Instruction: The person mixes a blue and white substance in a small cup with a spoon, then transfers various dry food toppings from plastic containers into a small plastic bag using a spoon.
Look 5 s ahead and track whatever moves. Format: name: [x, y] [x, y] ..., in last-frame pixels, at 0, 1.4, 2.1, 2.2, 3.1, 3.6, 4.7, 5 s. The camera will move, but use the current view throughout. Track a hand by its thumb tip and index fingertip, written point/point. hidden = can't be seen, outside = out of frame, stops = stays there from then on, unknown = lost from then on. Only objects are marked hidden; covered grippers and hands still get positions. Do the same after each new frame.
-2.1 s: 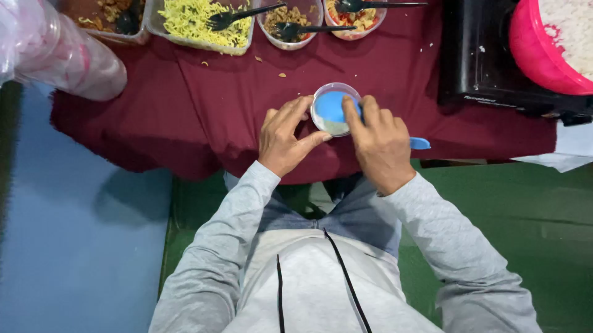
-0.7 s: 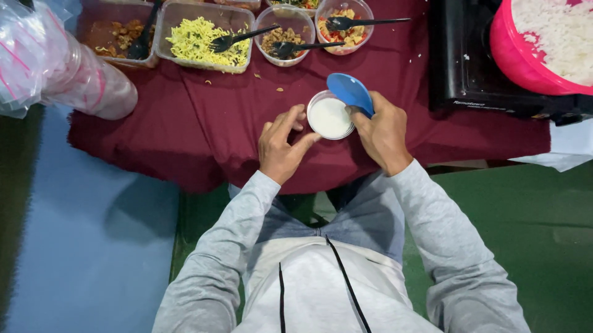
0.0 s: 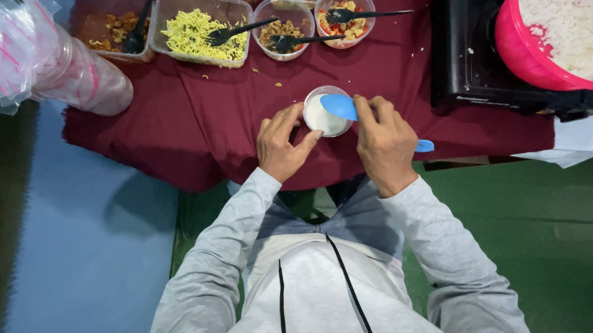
blue plastic rice spoon: [343, 107] [352, 78] [346, 103] [345, 103] [321, 108] [345, 88] [333, 100] [321, 101]
left hand: [321, 131]/[305, 105] [325, 136]/[303, 107] [310, 123]/[299, 103] [321, 131]/[301, 105] [323, 135]/[300, 103] [326, 139]/[301, 105] [320, 127]/[298, 104] [319, 125]/[297, 102]
right hand: [367, 111]/[357, 98] [360, 95]/[364, 74] [361, 117]/[360, 98] [366, 113]/[360, 95] [345, 114]/[328, 99] [359, 103]/[357, 85] [359, 105]/[349, 90] [345, 105]/[332, 90]

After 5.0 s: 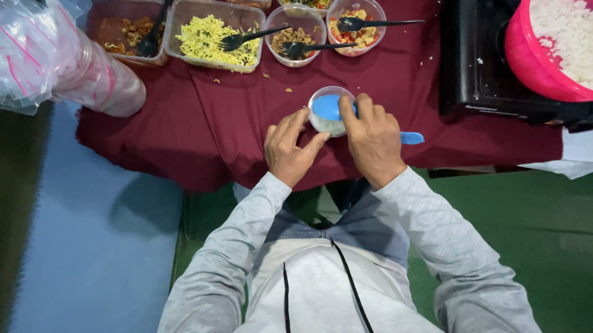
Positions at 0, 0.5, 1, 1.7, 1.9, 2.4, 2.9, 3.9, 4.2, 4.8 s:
blue plastic rice spoon: [333, 107] [338, 103] [350, 92] [351, 107] [343, 109] [327, 111] [335, 110] [347, 94] [349, 104] [345, 108]
left hand: [330, 132]/[309, 108] [328, 131]/[308, 108] [324, 128]/[307, 107] [329, 134]/[306, 111] [332, 136]/[307, 110] [332, 134]/[306, 108] [331, 134]/[305, 108] [331, 134]/[306, 111] [314, 122]/[301, 107] [333, 136]/[306, 111]
right hand: [357, 112]/[344, 97] [360, 111]/[348, 95] [363, 108]/[361, 88] [373, 116]/[366, 99] [368, 114]/[358, 97] [354, 115]/[339, 100] [358, 112]/[347, 100] [353, 107]/[357, 89] [354, 119]/[355, 103] [367, 109]/[358, 98]

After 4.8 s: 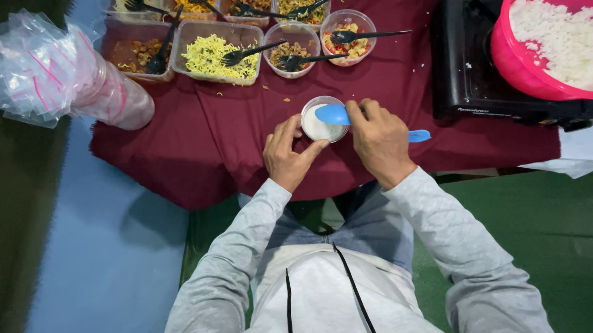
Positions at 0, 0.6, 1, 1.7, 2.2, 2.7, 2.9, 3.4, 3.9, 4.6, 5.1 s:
blue plastic rice spoon: [337, 115] [322, 114] [329, 112] [338, 102] [349, 111] [334, 124] [331, 124] [328, 129] [331, 128] [332, 123] [334, 122]
left hand: [327, 141]/[301, 118] [326, 140]/[302, 117] [325, 138]/[302, 117] [320, 136]/[303, 119] [309, 133]/[301, 118] [301, 132]/[302, 119] [300, 131]/[302, 118] [291, 116]/[294, 107] [315, 122]/[303, 92] [333, 161]/[315, 94] [335, 162]/[316, 95]
right hand: [358, 114]/[349, 105] [344, 115]/[332, 104] [351, 113]/[342, 102] [347, 116]/[347, 100] [362, 116]/[365, 114] [348, 119]/[358, 119] [348, 118]/[356, 118] [345, 121]/[353, 124] [345, 122]/[356, 125] [349, 116]/[360, 117] [350, 117]/[362, 118]

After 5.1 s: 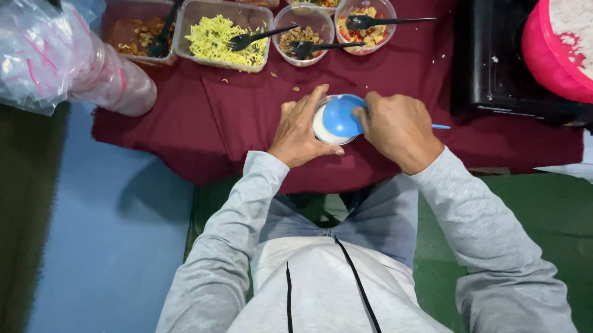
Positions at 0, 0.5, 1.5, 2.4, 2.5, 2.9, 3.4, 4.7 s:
blue plastic rice spoon: [345, 116] [351, 111] [357, 120] [351, 112] [351, 112] [341, 118] [348, 113] [356, 116]
left hand: [344, 157]/[327, 86] [344, 160]/[325, 85] [335, 146]/[319, 81] stops
right hand: [363, 111]/[376, 113] [367, 109]/[377, 110] [369, 128]/[370, 122] [370, 104]/[383, 112] [370, 105]/[382, 114] [364, 111]/[367, 112] [368, 107]/[376, 104] [371, 118]/[372, 110]

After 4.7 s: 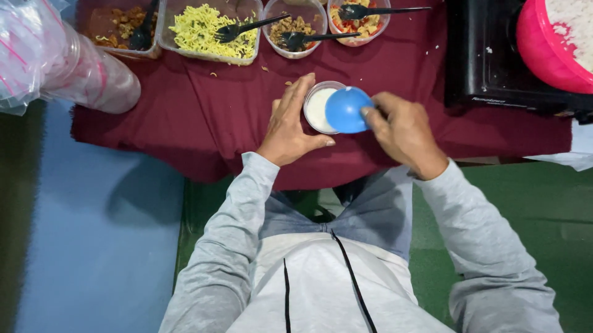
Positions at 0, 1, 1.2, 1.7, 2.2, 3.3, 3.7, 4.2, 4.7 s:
blue plastic rice spoon: [350, 110] [337, 106] [333, 113] [346, 79] [345, 103] [330, 110] [330, 109] [346, 78] [339, 101]
left hand: [333, 146]/[312, 75] [335, 142]/[316, 84] [334, 143]/[315, 84] [333, 143]/[315, 81] [317, 132]/[307, 76] [330, 139]/[312, 81] [330, 137]/[311, 80] [330, 137]/[308, 80] [320, 130]/[304, 76]
right hand: [367, 112]/[367, 104] [356, 101]/[361, 97] [355, 107]/[359, 108] [362, 86]/[363, 80] [357, 114]/[359, 112] [352, 101]/[359, 106] [351, 105]/[360, 107] [358, 85]/[363, 82] [352, 110]/[355, 113]

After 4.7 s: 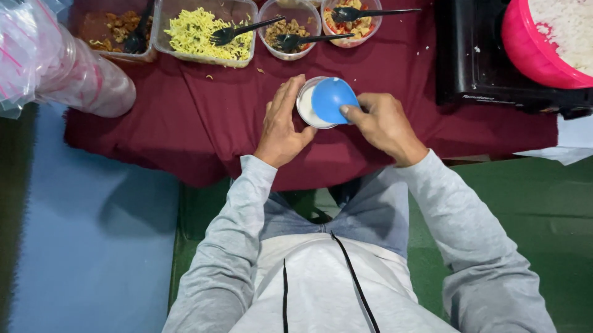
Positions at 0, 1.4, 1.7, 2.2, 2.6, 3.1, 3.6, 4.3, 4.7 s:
blue plastic rice spoon: [335, 101] [330, 116] [337, 106] [337, 102] [337, 97] [338, 119] [354, 112] [326, 121] [332, 119]
small clear cup of white rice: [322, 103] [326, 113] [325, 114] [327, 114] [325, 115] [323, 117] [325, 118] stops
left hand: [317, 130]/[301, 77] [326, 144]/[312, 85] [327, 146]/[311, 85] [328, 146]/[313, 83] [330, 150]/[312, 82] [332, 157]/[315, 85] [334, 160]/[317, 85] [335, 154]/[314, 85] [335, 154]/[313, 85]
right hand: [348, 109]/[351, 113] [348, 107]/[355, 110] [351, 96]/[364, 94] [353, 98]/[362, 95] [349, 102]/[351, 102] [348, 127]/[349, 125] [368, 115]/[368, 114] [333, 111]/[351, 112] [342, 111]/[359, 107]

